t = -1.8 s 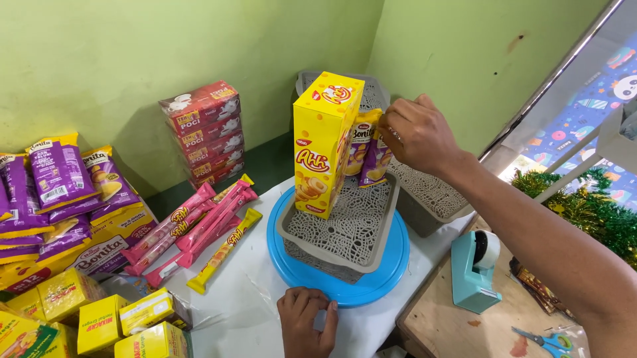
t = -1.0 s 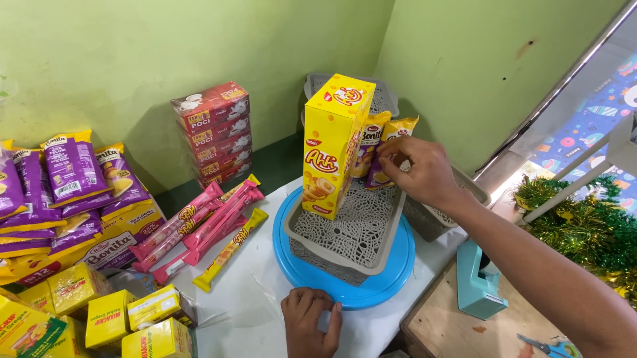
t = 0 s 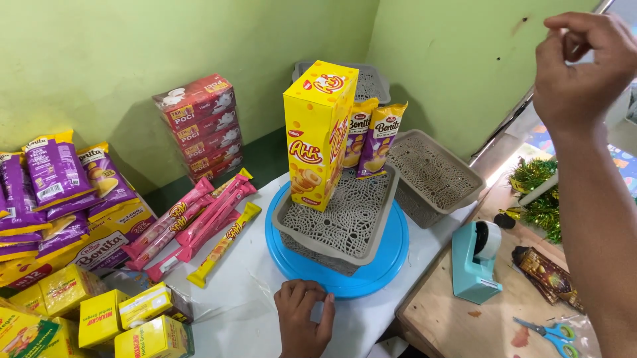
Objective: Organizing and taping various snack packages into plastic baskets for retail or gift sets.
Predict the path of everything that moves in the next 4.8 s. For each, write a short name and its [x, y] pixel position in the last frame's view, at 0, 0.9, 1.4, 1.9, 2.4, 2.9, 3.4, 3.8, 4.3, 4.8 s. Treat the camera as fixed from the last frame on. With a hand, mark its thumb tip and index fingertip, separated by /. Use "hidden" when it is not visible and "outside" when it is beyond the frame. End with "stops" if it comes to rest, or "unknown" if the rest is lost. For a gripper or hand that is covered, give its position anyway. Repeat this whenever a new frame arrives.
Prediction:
blue round turntable: [336, 241] [342, 235] stops
grey basket with taped yellow box and snack packs: [335, 214] [339, 208] [336, 211] [339, 210] [348, 205] [348, 201] [347, 207] stops
purple and yellow Bonita snack pack: [45, 172] [45, 172] [45, 172] [45, 172] [45, 172] [45, 172] [45, 172] [51, 159] [55, 145] [355, 271]
left hand: [331, 295]/[326, 299] [310, 281]/[304, 285] [303, 277]/[296, 285] [295, 271]/[287, 271] [299, 277]/[284, 260] [302, 281]/[281, 260] [255, 236]/[236, 219] [110, 188]/[77, 152] [22, 158]/[24, 144] [317, 269]/[316, 258]
right hand: [552, 41]/[542, 29] [394, 288]/[386, 250] [404, 276]/[419, 235] [402, 286]/[406, 244] [400, 289]/[404, 246] [400, 293]/[403, 248] [400, 293]/[403, 248] [398, 289]/[402, 249] [399, 291]/[402, 249] [431, 313]/[420, 294]

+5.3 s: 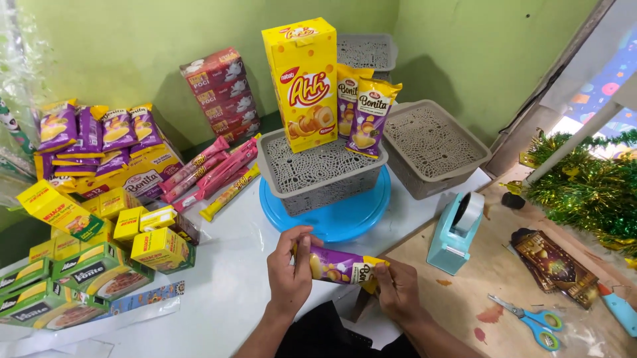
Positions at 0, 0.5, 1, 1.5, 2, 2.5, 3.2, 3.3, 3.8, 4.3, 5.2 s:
purple and yellow Bonita snack pack: [340, 267] [349, 260] [346, 259] [343, 268] [354, 266] [274, 200] [270, 111] [272, 112] [272, 122] stops
left hand: [308, 242]/[311, 232] [308, 235]/[306, 257] [301, 229]/[299, 253] [302, 247]/[300, 266] [359, 281]/[355, 248] [297, 203]/[274, 186] [292, 107]/[264, 101] [295, 111]/[267, 106] [297, 130]/[270, 114] [299, 132]/[276, 121] [299, 136]/[279, 121]
right hand: [378, 268]/[370, 273] [378, 250]/[371, 254] [377, 252]/[371, 245] [374, 251]/[365, 244] [368, 261]/[361, 250] [382, 247]/[370, 242] [378, 248]/[367, 239] [377, 249]/[367, 239] [378, 248]/[366, 238] [363, 256]/[359, 240] [359, 258]/[357, 239]

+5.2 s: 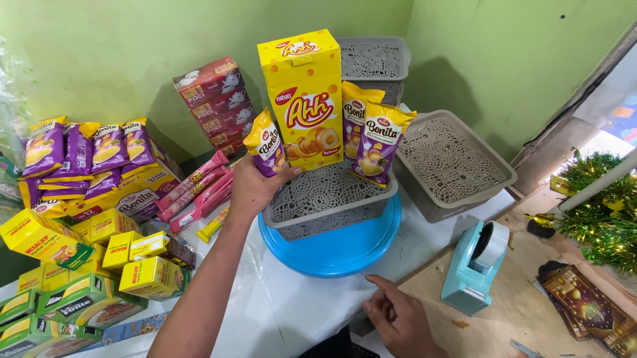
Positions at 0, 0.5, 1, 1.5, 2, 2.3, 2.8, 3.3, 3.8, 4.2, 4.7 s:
purple and yellow Bonita snack pack: [267, 147] [273, 155] [265, 182] [291, 200] [307, 195] [300, 188] [320, 181] [320, 185] [315, 183] [320, 183] [323, 180]
left hand: [299, 167]/[278, 148] [288, 168]/[261, 139] [276, 197]/[241, 165] [310, 225]/[272, 176] [335, 220]/[276, 175] [324, 212]/[275, 174] [300, 246]/[286, 231] [300, 178]/[301, 139] [297, 165]/[292, 148] [299, 162]/[290, 147] [301, 154]/[293, 148]
right hand: [366, 303]/[364, 278] [356, 310]/[363, 264] [358, 301]/[367, 259] [360, 298]/[373, 254] [348, 256]/[358, 235] [306, 199]/[318, 180] [323, 186]/[333, 177] [325, 190]/[335, 181] [377, 261]/[382, 248] [504, 275]/[488, 283] [488, 283]/[479, 289]

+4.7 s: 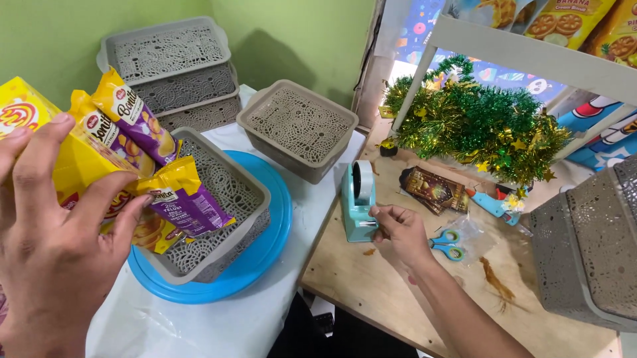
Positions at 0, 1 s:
right hand: [374, 209]/[370, 217] [369, 234]/[371, 253]

